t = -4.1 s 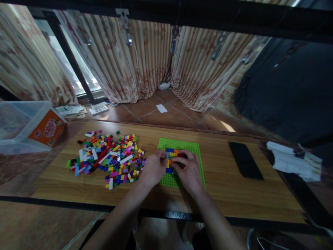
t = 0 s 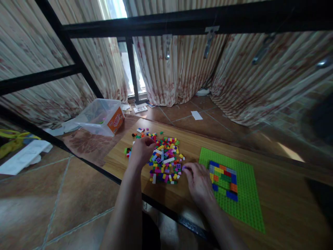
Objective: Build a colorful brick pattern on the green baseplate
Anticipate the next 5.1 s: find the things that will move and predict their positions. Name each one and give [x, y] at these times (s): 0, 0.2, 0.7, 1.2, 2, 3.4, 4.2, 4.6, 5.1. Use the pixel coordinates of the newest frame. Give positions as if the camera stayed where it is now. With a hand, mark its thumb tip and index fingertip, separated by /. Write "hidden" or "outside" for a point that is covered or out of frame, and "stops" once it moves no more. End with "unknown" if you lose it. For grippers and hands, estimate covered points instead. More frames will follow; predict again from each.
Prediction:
small light purple brick: [184, 167] [196, 167] [225, 179] [222, 179] hidden [224, 178] hidden hidden hidden
left hand: [157, 144]/[156, 146] [160, 142]/[158, 145] [172, 141]/[171, 143] [177, 142]/[175, 144] [176, 143]/[175, 146] [208, 169]/[211, 170] [230, 197]/[221, 175] [238, 201]/[223, 175] [227, 192]/[222, 179]
right hand: [185, 169]/[183, 169] [199, 168]/[196, 168] [226, 179]/[223, 179] [222, 176]/[222, 176] [221, 173]/[232, 165] [244, 175]/[240, 168] [243, 176]/[235, 174] [245, 175]/[239, 173] [230, 171]/[230, 165]

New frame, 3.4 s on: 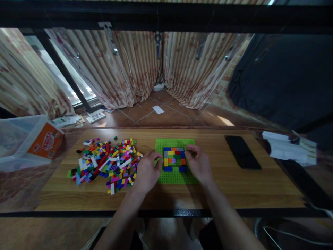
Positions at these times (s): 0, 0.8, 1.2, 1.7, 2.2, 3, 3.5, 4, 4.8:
left hand: [160, 159]/[163, 158] [183, 174]/[175, 159] [187, 174]/[175, 158] [178, 171]/[174, 162] [177, 169]/[175, 164] [173, 167]/[172, 165] [174, 168]/[173, 165] [156, 157]/[158, 153] [86, 161]/[81, 159]
right hand: [188, 152]/[186, 147] [188, 153]/[184, 154] [188, 152]/[186, 152] [178, 153]/[180, 147] [176, 159]/[176, 152] stops

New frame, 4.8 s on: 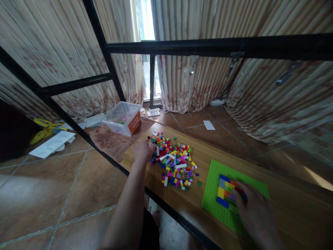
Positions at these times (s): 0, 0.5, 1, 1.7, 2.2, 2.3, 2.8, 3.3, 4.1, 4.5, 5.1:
white brick: hidden hidden hidden hidden hidden hidden hidden hidden hidden [199, 161] [208, 170]
left hand: [153, 145]/[149, 141] [153, 143]/[154, 143] [156, 137]/[156, 135] [206, 159]/[206, 159] [206, 159]/[204, 169] [206, 159]/[204, 169] [205, 160]/[203, 170] [200, 158]/[201, 167] [200, 157]/[201, 167] [205, 162]/[202, 170] [220, 175]/[210, 181]
right hand: [234, 192]/[236, 184] [234, 191]/[235, 183] [238, 188]/[238, 181] [213, 167]/[204, 162] [215, 165]/[207, 169] [215, 165]/[207, 168] [217, 168]/[207, 168] [211, 165]/[205, 168] [214, 166]/[206, 169] [213, 165]/[206, 167] [226, 166]/[218, 169]

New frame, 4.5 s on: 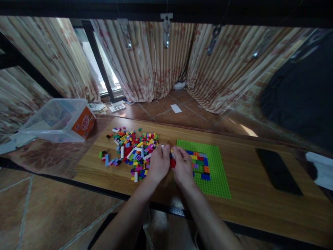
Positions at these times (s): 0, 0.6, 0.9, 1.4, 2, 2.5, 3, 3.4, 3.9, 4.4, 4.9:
white brick: [163, 147] [171, 153] [164, 150] [147, 146] [150, 146] [151, 148] [151, 150] [151, 142] [162, 150] [166, 144] [153, 155]
dark green brick: hidden hidden hidden hidden hidden hidden hidden hidden [163, 162] [168, 152] [179, 149]
left hand: [168, 146]/[167, 155] [181, 154]/[175, 162] [173, 151]/[171, 160] [156, 145]/[151, 154] [159, 146]/[154, 154] [159, 146]/[156, 154] [159, 153]/[156, 158] [155, 143]/[154, 153] [163, 140]/[172, 145] [170, 147]/[170, 148] [156, 147]/[156, 152]
right hand: [174, 147]/[171, 150] [185, 144]/[181, 149] [180, 145]/[177, 150] [160, 153]/[160, 153] [163, 154]/[160, 148] [163, 155]/[159, 153] [161, 158]/[157, 154] [163, 159]/[159, 154] [164, 154]/[162, 151] [167, 155]/[168, 152] [180, 148]/[179, 144]

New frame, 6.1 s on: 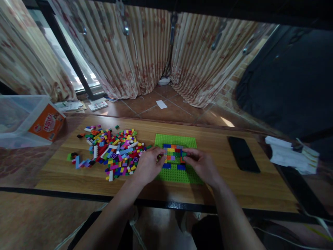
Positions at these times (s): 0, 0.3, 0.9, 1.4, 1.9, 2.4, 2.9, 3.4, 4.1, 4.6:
dark green brick: [184, 154] [178, 159] [179, 160] [179, 161] [179, 160] [178, 159] hidden hidden [178, 160] [178, 160]
left hand: [164, 157]/[168, 156] [171, 160]/[174, 160] [174, 165]/[178, 163] [175, 164]/[178, 162] [175, 166]/[178, 163] [175, 163]/[177, 163] [180, 170]/[179, 161] [178, 168]/[179, 161] [152, 153]/[157, 148] [129, 148]/[131, 146]
right hand: [183, 158]/[180, 151] [180, 159]/[176, 156] [182, 157]/[178, 156] [181, 157]/[178, 156] [182, 156]/[178, 156] [184, 156]/[182, 157] [182, 158]/[181, 158] [182, 159]/[181, 159] [183, 158]/[183, 160] [184, 154]/[184, 157]

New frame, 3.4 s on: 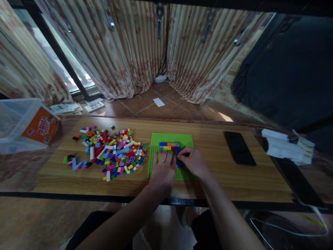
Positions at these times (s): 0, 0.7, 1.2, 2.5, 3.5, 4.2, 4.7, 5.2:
small yellow brick: hidden hidden hidden [156, 145] [162, 147] [166, 156] stops
left hand: [175, 165]/[176, 158] [148, 151]/[152, 146] [125, 147]/[127, 146] [157, 146]/[158, 144] [164, 147]/[164, 146] [164, 155]/[168, 158] stops
right hand: [179, 156]/[177, 156] [179, 155]/[180, 157] [180, 151]/[180, 153] [173, 148]/[172, 148] [179, 150]/[176, 148] [173, 157]/[173, 161] [178, 153]/[176, 154] [176, 154]/[176, 155]

